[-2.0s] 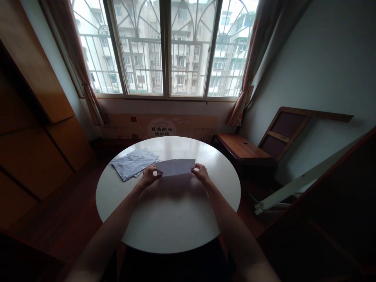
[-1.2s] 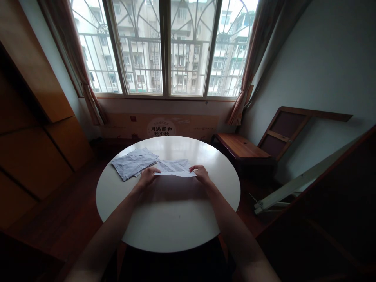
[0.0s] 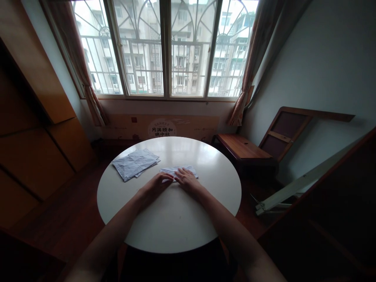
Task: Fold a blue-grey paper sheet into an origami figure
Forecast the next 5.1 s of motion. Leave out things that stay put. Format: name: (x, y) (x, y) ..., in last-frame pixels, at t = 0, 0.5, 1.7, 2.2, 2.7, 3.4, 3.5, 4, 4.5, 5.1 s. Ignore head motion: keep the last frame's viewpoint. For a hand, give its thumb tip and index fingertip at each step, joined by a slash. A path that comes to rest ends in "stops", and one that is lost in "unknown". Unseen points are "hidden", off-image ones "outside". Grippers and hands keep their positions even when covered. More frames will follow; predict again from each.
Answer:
left hand: (173, 182)/(175, 182) (173, 181)/(174, 181) (161, 175)/(165, 172) (162, 176)/(165, 174) (169, 178)/(173, 176) (172, 181)/(174, 180) (172, 181)/(174, 180) (172, 181)/(174, 181) (172, 180)/(174, 180) (173, 184)/(176, 183)
right hand: (174, 178)/(174, 172) (184, 174)/(187, 168) unknown

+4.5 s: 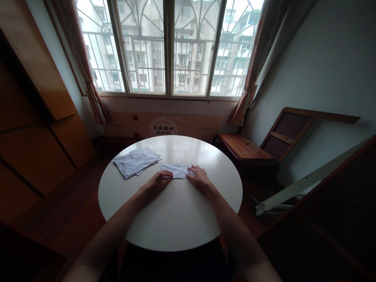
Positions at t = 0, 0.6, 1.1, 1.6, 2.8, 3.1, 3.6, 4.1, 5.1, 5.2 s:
blue-grey paper sheet: (177, 172) (177, 174) (177, 174) (178, 174) (175, 173) (179, 180) (178, 180) (179, 179) (175, 174) (175, 174)
right hand: (186, 175)/(188, 169) (182, 174)/(180, 169) (179, 178)/(177, 173) (186, 172)/(183, 171) (181, 175)/(178, 173) stops

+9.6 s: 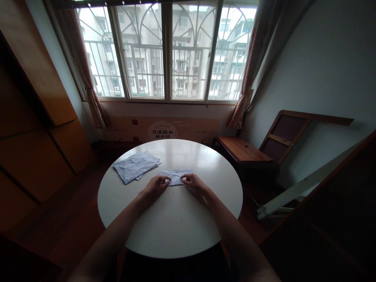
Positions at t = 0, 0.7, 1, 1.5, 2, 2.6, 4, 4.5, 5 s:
left hand: (169, 182)/(171, 180) (170, 184)/(171, 181) (170, 184)/(171, 181) (170, 183)/(171, 180) (170, 183)/(171, 181) (165, 176)/(164, 174) (172, 181)/(173, 176) (175, 188)/(177, 179) (174, 187)/(176, 180)

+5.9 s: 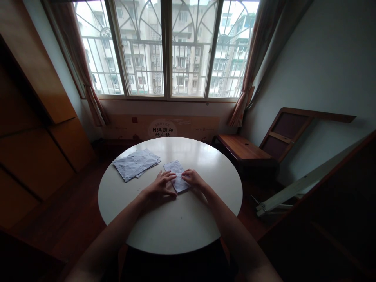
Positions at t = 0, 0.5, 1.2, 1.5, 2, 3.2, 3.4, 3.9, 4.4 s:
left hand: (175, 197)/(178, 177) (175, 182)/(176, 184) (165, 169)/(165, 172) (172, 178)/(170, 175) (170, 176)/(167, 166) (174, 185)/(177, 179) (175, 184)/(179, 180) (173, 183)/(175, 178) (173, 183)/(174, 174)

